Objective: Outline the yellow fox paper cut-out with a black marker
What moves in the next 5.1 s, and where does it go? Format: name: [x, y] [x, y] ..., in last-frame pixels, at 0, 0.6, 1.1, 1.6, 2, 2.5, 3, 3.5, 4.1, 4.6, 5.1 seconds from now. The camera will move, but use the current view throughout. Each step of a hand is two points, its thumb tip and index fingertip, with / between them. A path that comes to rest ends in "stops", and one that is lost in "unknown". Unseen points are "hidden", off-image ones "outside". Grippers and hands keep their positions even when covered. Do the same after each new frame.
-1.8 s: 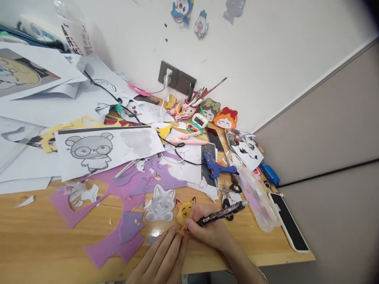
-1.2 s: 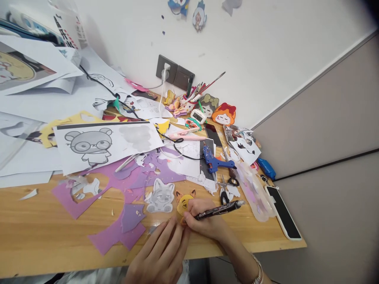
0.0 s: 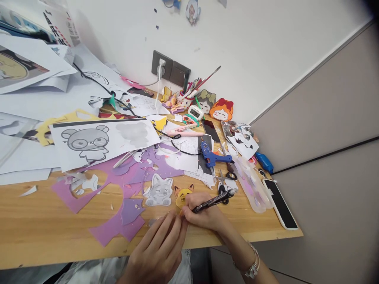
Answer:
black marker pen: [212, 202] [214, 202] [214, 200] [215, 201] [216, 201] [215, 199] [217, 198] [218, 198] [219, 201] [219, 201] [220, 198]
right hand: [183, 208]/[199, 212] [182, 206]/[199, 212] [183, 208]/[199, 212] [183, 208]/[199, 214] [184, 205]/[199, 211] [185, 207]/[200, 212] [186, 205]/[201, 211] [187, 203]/[202, 210] [183, 202]/[198, 211] [185, 201]/[200, 210] [187, 201]/[202, 210]

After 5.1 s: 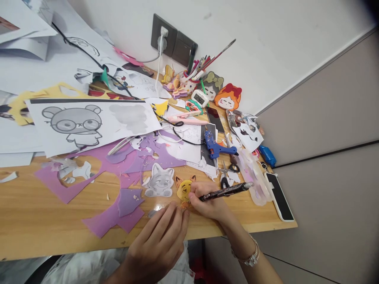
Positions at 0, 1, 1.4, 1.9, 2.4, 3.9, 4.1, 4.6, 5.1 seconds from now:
right hand: [189, 193]/[205, 202] [193, 195]/[208, 204] [193, 195]/[207, 203] [193, 196]/[207, 204] [193, 198]/[207, 205] [195, 195]/[212, 202] [196, 194]/[213, 202] [195, 197]/[211, 204] [196, 198]/[212, 204]

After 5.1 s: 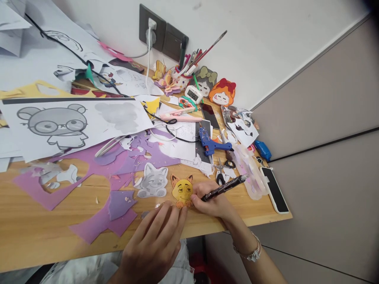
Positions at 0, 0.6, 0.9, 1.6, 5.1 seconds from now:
black marker pen: [223, 189] [224, 191] [226, 191] [226, 187] [256, 175]
yellow fox paper cut-out: [183, 190] [183, 190] [183, 190] [183, 190] [201, 155]
left hand: [176, 232]/[185, 210] [177, 233]/[184, 210] [178, 232]/[186, 208] [179, 232]/[186, 208] [150, 176]/[166, 161]
right hand: [191, 196]/[207, 202] [188, 194]/[205, 203] [190, 191]/[206, 201] [193, 192]/[211, 198] [213, 134]/[232, 140]

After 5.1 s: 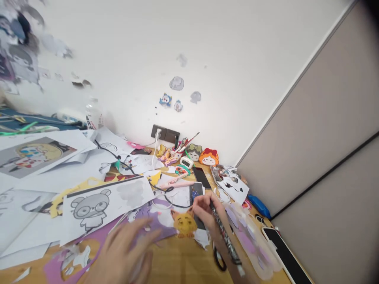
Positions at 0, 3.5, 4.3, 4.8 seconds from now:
black marker pen: [226, 237] [190, 208] [190, 195] [183, 197]
grey fox paper cut-out: hidden [166, 205] [170, 187] [166, 179]
left hand: [149, 248]/[162, 232] [199, 227]/[199, 217] [171, 171]/[161, 181] [170, 164]/[164, 175]
right hand: [192, 205]/[207, 207] [172, 191]/[175, 188] [179, 173]/[185, 173] [167, 175]/[179, 171]

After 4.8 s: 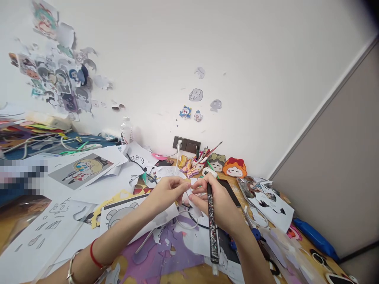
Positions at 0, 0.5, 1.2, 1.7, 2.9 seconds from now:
black marker pen: [212, 225] [222, 215] [247, 210] [211, 216] [238, 209]
grey fox paper cut-out: [191, 197] [194, 200] [186, 191] [182, 197] [195, 190]
left hand: [195, 182]/[188, 193] [191, 181]/[190, 177] [187, 179]/[186, 183] [185, 176]/[188, 192] [193, 195]/[196, 181]
right hand: [192, 196]/[205, 191] [198, 188]/[208, 184] [213, 172]/[224, 183] [193, 190]/[203, 195] [206, 177]/[220, 185]

